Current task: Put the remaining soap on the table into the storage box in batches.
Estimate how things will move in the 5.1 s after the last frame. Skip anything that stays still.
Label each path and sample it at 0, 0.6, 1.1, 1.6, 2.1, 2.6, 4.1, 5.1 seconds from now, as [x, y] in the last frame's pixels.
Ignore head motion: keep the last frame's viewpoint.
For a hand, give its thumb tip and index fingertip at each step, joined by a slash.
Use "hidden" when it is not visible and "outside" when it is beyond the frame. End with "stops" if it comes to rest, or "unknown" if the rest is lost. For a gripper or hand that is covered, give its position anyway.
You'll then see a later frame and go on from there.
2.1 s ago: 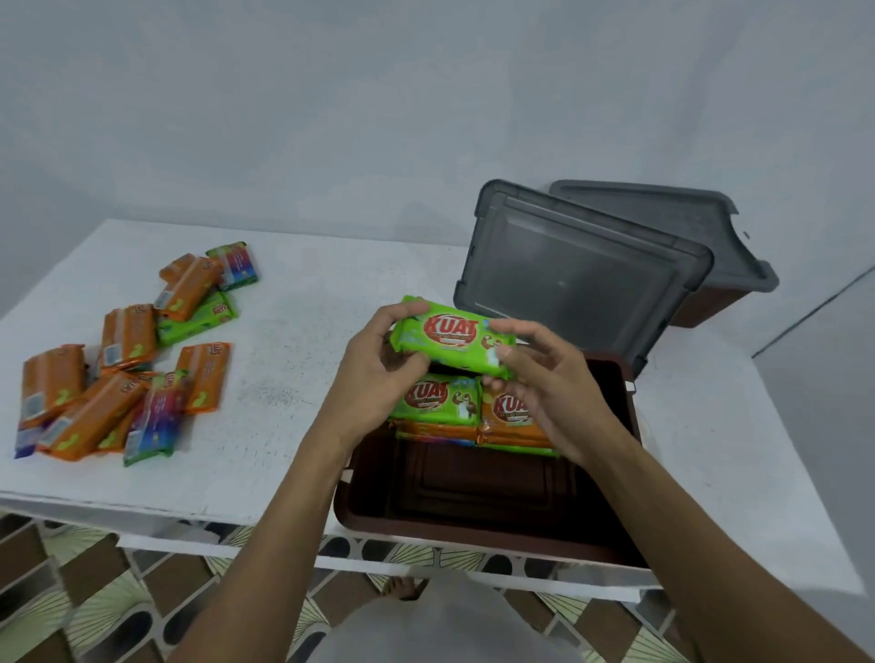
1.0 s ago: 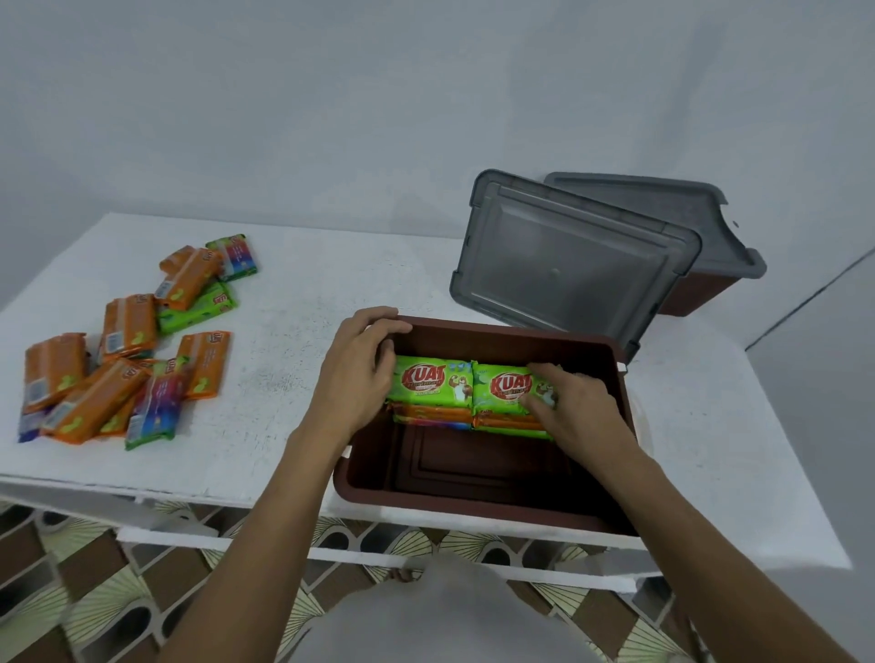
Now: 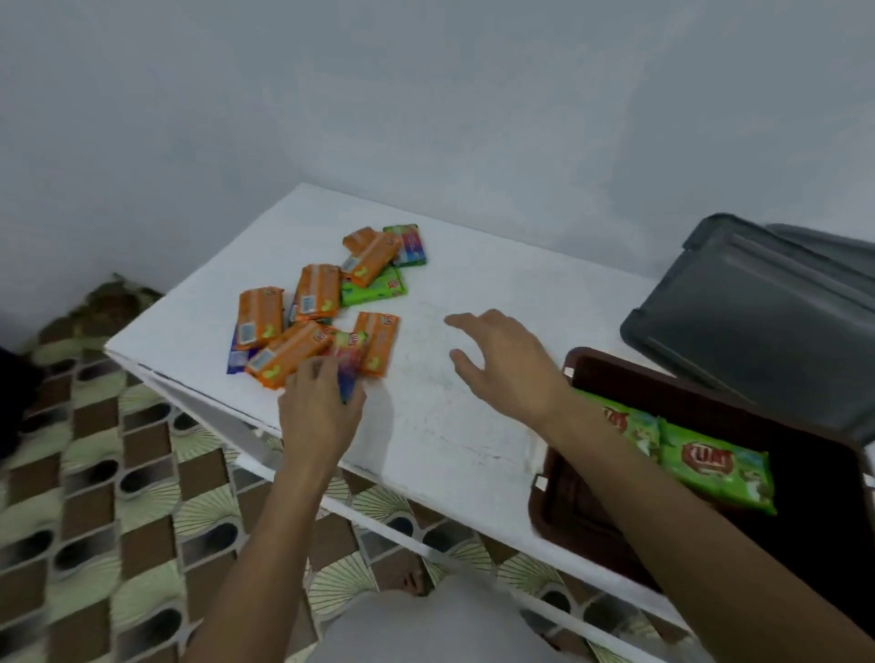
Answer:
orange soap bar: [376, 343] [371, 342] [411, 315] [530, 313] [671, 410] [616, 416] [653, 422] [653, 422]
rainbow soap bar: [347, 360] [347, 359] [342, 346] [440, 307] [585, 326] [603, 340] [716, 457] hidden
left hand: [360, 385]/[341, 365] [357, 382]/[343, 344] [336, 347]/[325, 293] [435, 311]/[423, 264] [578, 338]/[551, 290] [596, 348]/[577, 299] [589, 394]/[601, 368] [327, 288]/[320, 284]
right hand: [454, 350]/[448, 315] [363, 377]/[363, 307] [407, 322]/[396, 291] [548, 308]/[546, 292] [700, 406]/[679, 391] [638, 415]/[629, 387] [763, 464]/[753, 433] [403, 274]/[398, 250]

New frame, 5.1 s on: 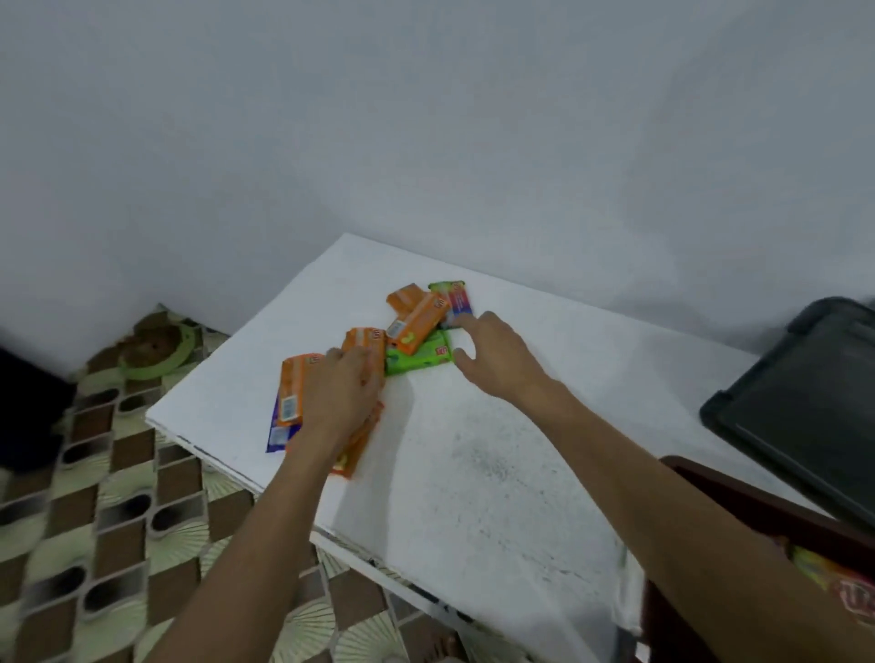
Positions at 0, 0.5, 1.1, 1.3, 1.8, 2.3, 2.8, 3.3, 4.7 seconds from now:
orange soap bar: [418, 323] [405, 328] [432, 303] [480, 325] [774, 536] outside [684, 631] [693, 640] [693, 640]
orange soap bar: [365, 347] [366, 346] [359, 328] [390, 332] [589, 415] [691, 515] [695, 522] [803, 596] outside
left hand: [373, 363]/[366, 356] [396, 358]/[355, 338] [385, 338]/[362, 287] [410, 338]/[383, 302] [590, 438]/[565, 386] [679, 533]/[660, 477] [688, 536]/[668, 480] [780, 619]/[761, 543] [677, 559]/[695, 543]
right hand: [456, 351]/[450, 322] [397, 349]/[400, 317] [444, 316]/[426, 295] [495, 315]/[486, 299] [844, 560]/[815, 498] outside/[763, 642] outside/[711, 625] outside/[868, 593] outside

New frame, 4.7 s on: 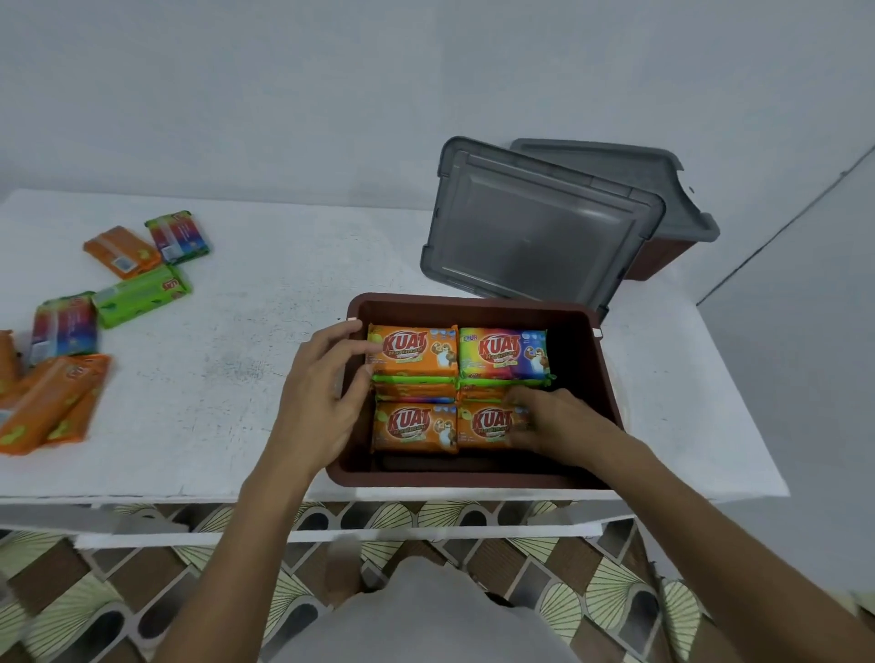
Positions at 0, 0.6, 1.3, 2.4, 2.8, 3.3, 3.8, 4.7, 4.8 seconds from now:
orange soap bar: [122, 252] [122, 252] [130, 250] [148, 246] [278, 301] [330, 338] [345, 339] [478, 380] [498, 389]
rainbow soap bar: [178, 236] [178, 236] [175, 232] [280, 219] [410, 322] [412, 415] stops
left hand: [366, 365]/[377, 348] [222, 321]/[231, 308] [143, 261]/[114, 238] [82, 225]/[93, 201] [224, 292]/[217, 253] [313, 340]/[302, 307] [326, 342]/[288, 293] [390, 330]/[395, 300] [387, 341]/[392, 315]
right hand: [501, 436]/[501, 398] [281, 266]/[279, 238] [165, 247]/[150, 236] [275, 204]/[269, 187] [427, 314]/[407, 283] [430, 417]/[410, 388] [442, 401]/[431, 379] [487, 388]/[473, 341] [511, 383]/[494, 354]

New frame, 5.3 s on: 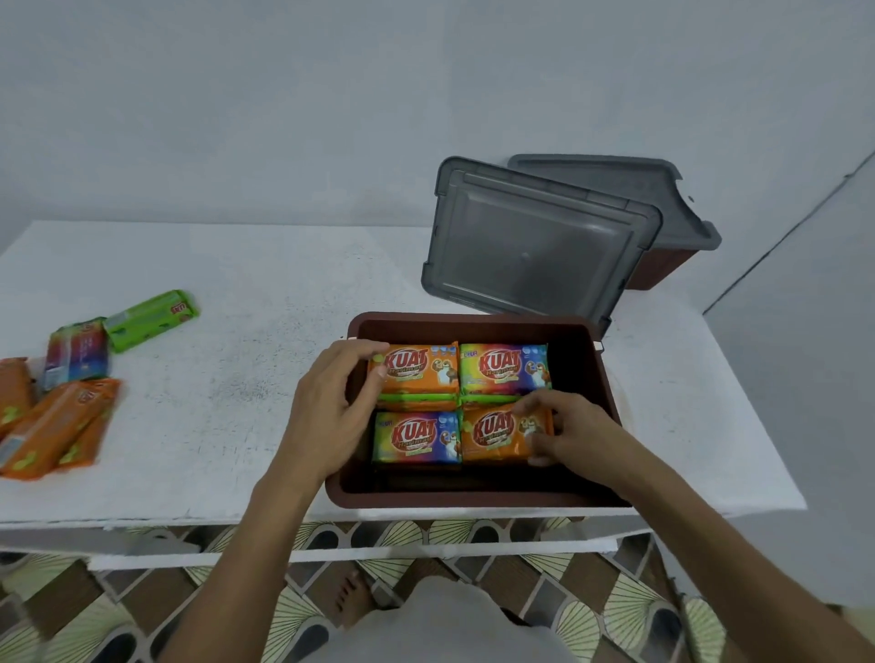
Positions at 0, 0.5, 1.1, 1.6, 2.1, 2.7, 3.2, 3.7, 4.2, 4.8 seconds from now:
green soap bar: [150, 319] [150, 319] [150, 319] [125, 328] [146, 298] [311, 314] [435, 407] [413, 430] stops
orange soap bar: [56, 428] [56, 428] [56, 428] [85, 399] [51, 390] [169, 310] [361, 321] [371, 327] [380, 333] [507, 399]
left hand: [383, 369]/[387, 348] [380, 369]/[390, 353] [149, 389]/[147, 373] [91, 399]/[70, 372] [79, 390]/[51, 346] [165, 336]/[147, 288] [341, 347]/[337, 304] [350, 351]/[343, 308] [359, 353]/[356, 307] [399, 360]/[403, 323]
right hand: [526, 438]/[511, 414] [514, 428]/[511, 405] [231, 316]/[222, 299] [119, 346]/[104, 315] [129, 317]/[105, 283] [325, 297]/[310, 285] [464, 398]/[440, 373] [432, 437]/[418, 401] [471, 365]/[466, 342] [535, 394]/[522, 376]

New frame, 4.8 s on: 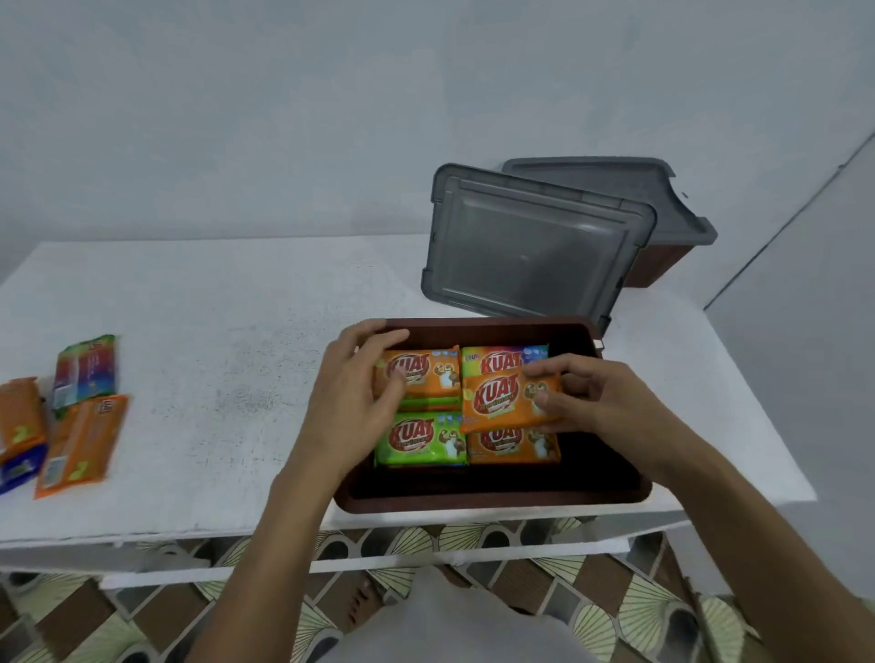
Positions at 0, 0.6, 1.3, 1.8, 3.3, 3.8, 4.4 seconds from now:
orange soap bar: [510, 399] [512, 434] [460, 443] stops
orange soap bar: [82, 443] [82, 443] [82, 443] [82, 443] [239, 334] [444, 413] [419, 428]
orange soap bar: [19, 417] [19, 417] [19, 417] [8, 416] [106, 348] [331, 342] [359, 353]
left hand: [402, 365]/[404, 329] [387, 378]/[384, 353] [329, 401]/[346, 378] outside [118, 361]/[41, 328] [331, 365]/[293, 335] [362, 371]/[325, 343]
right hand: [538, 394]/[524, 376] [526, 431]/[515, 403] [405, 384]/[403, 358] [68, 453]/[67, 409] [241, 334]/[214, 308] [459, 418]/[433, 384] [439, 427]/[422, 399]

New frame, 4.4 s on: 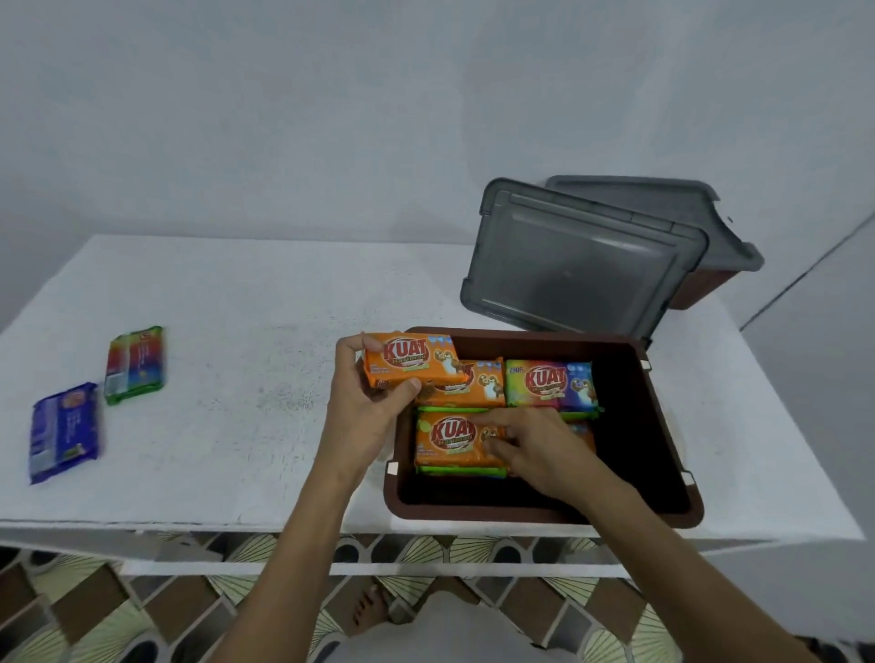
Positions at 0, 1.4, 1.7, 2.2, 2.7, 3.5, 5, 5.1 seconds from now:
orange soap bar: [414, 360] [565, 450] [558, 449] [563, 458] stops
rainbow soap bar: [134, 364] [134, 364] [134, 364] [134, 364] [137, 363] [211, 341] [459, 433] [463, 432]
blue soap bar: [64, 431] [64, 431] [64, 431] [64, 431] [66, 418] [82, 400] [405, 370] [411, 372]
left hand: [417, 378]/[383, 349] [439, 384]/[437, 372] [440, 389]/[441, 378] [214, 412]/[220, 401] [101, 425]/[42, 412] [114, 426]/[49, 356] [416, 388]/[379, 349] [420, 390]/[384, 350]
right hand: [484, 438]/[467, 409] [577, 441]/[569, 410] [575, 433]/[572, 408] [322, 342]/[318, 321] [124, 398]/[93, 363] [205, 341]/[180, 323] [491, 429]/[474, 398] [511, 406]/[493, 381]

